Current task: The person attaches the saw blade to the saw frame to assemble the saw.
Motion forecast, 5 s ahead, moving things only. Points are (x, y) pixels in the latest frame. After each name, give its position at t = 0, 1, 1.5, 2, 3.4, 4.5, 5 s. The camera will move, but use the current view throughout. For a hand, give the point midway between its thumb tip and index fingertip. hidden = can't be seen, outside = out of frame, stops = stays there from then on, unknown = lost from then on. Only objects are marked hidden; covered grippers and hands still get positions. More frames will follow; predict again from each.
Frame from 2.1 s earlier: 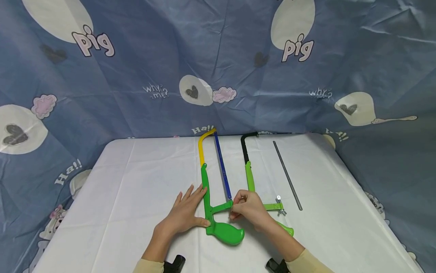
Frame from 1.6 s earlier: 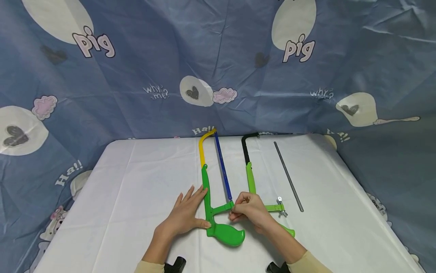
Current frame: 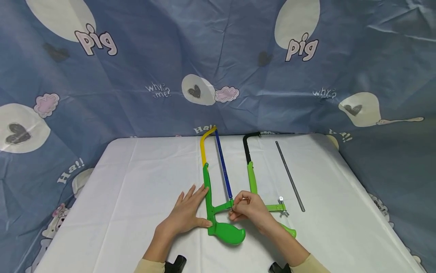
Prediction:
metal wing nut: (232, 211) (236, 213) (237, 213) (238, 214) (240, 213) hidden hidden
right hand: (228, 207) (231, 212) (232, 213) (233, 209) (251, 198) (271, 189) (282, 189)

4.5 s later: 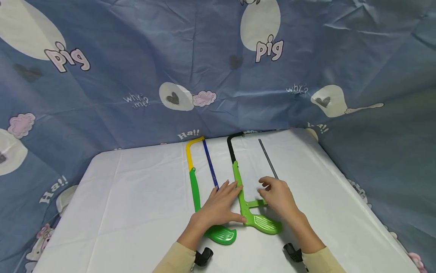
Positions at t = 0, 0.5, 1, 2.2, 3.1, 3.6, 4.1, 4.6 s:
gray saw blade: (272, 168) (272, 168) (272, 168) (272, 170) (266, 171) (265, 172) (262, 165) (259, 161)
right hand: (253, 186) (264, 184) (272, 183) (284, 194) (283, 196) (279, 196) (273, 187) (268, 182)

